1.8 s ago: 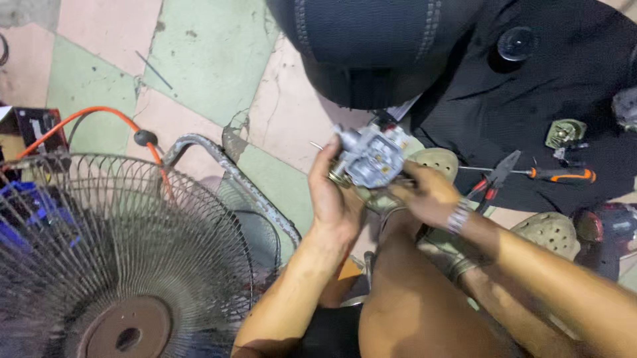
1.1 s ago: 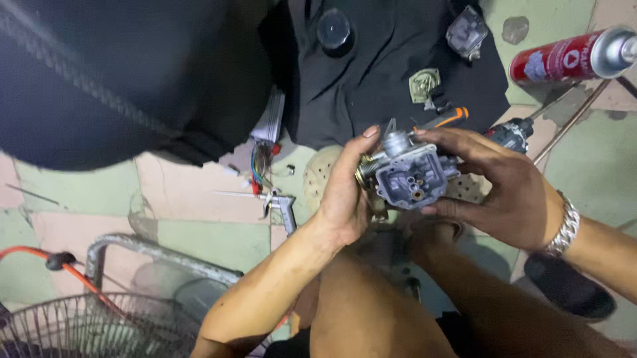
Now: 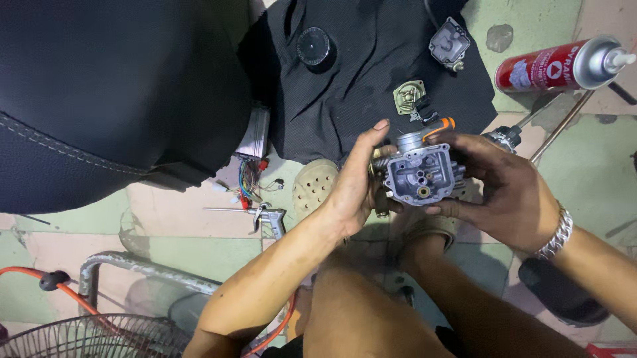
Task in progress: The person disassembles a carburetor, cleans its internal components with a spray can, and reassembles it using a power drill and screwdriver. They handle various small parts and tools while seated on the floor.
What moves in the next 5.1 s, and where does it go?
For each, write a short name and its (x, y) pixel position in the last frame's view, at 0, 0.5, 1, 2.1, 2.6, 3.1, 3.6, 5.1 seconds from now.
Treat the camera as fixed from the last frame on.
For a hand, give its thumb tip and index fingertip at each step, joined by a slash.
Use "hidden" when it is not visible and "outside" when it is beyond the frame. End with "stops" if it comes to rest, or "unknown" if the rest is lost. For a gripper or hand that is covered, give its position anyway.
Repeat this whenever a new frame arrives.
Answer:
silver carburetor body: (419, 173) (431, 180) (436, 191) (449, 178) (451, 176) (449, 168) (447, 163) (472, 169)
black carburetor float: (423, 109) (423, 109) (423, 109) (432, 124) (414, 112) (424, 129) (454, 159) (426, 166)
left hand: (375, 125)/(403, 152) (396, 140)/(417, 159) (398, 148)/(385, 156) (428, 119)/(427, 105) (422, 119)/(436, 96) (414, 130)/(436, 111) (456, 189)/(499, 133) (462, 194)/(512, 152)
right hand: (437, 211)/(445, 138) (438, 217)/(450, 142) (429, 217)/(448, 173) (437, 195)/(462, 160) (439, 194)/(464, 158) (440, 196)/(455, 140) (451, 201)/(449, 136) (450, 201)/(446, 141)

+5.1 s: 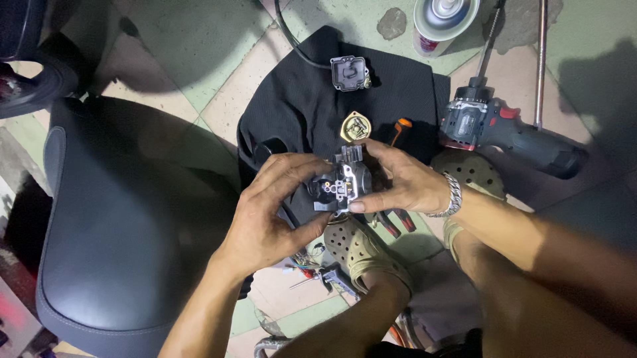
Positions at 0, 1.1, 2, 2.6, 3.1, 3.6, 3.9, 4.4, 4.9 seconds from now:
silver carburetor body: (345, 181) (404, 193) (406, 185) (387, 186) (393, 193) (394, 196) (390, 198) (401, 214) (406, 223)
black carburetor float: (329, 192) (408, 201) (406, 188) (388, 188) (392, 188) (394, 191) (390, 196) (401, 212) (408, 221)
thin metal float pin: hidden hidden hidden (347, 183) (357, 171) (358, 175) (358, 181) hidden hidden
left hand: (327, 219)/(326, 168) (357, 207)/(336, 170) (345, 162)/(344, 147) (340, 178)/(341, 171) (349, 176)/(351, 170) (351, 179)/(353, 173) (353, 184)/(353, 177) (366, 199)/(369, 195) (371, 208)/(374, 203)
right hand: (358, 212)/(337, 157) (436, 194)/(410, 160) (427, 168)/(397, 158) (404, 191)/(382, 164) (411, 176)/(391, 199) (412, 179)/(392, 201) (418, 182)/(401, 203) (410, 191)/(397, 206) (416, 196)/(410, 215)

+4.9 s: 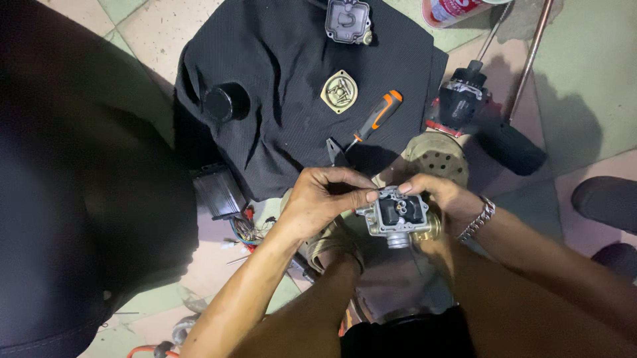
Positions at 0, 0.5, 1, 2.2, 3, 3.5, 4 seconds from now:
silver carburetor body: (399, 214) (398, 216) (388, 200) (372, 173) (275, 71) (261, 48) (245, 57)
black carburetor float: (400, 211) (398, 213) (388, 199) (369, 175) (270, 69) (256, 50) (240, 54)
left hand: (373, 197)/(373, 191) (370, 202)/(371, 194) (371, 186)/(366, 178) (364, 173)/(360, 156) (293, 99)/(231, 54) (283, 79)/(238, 41) (336, 108)/(335, 107)
right hand: (407, 185)/(393, 202) (397, 190)/(381, 190) (407, 170)/(390, 168) (402, 156)/(382, 144) (355, 143)/(344, 120) (405, 157)/(404, 138) (392, 172)/(389, 156)

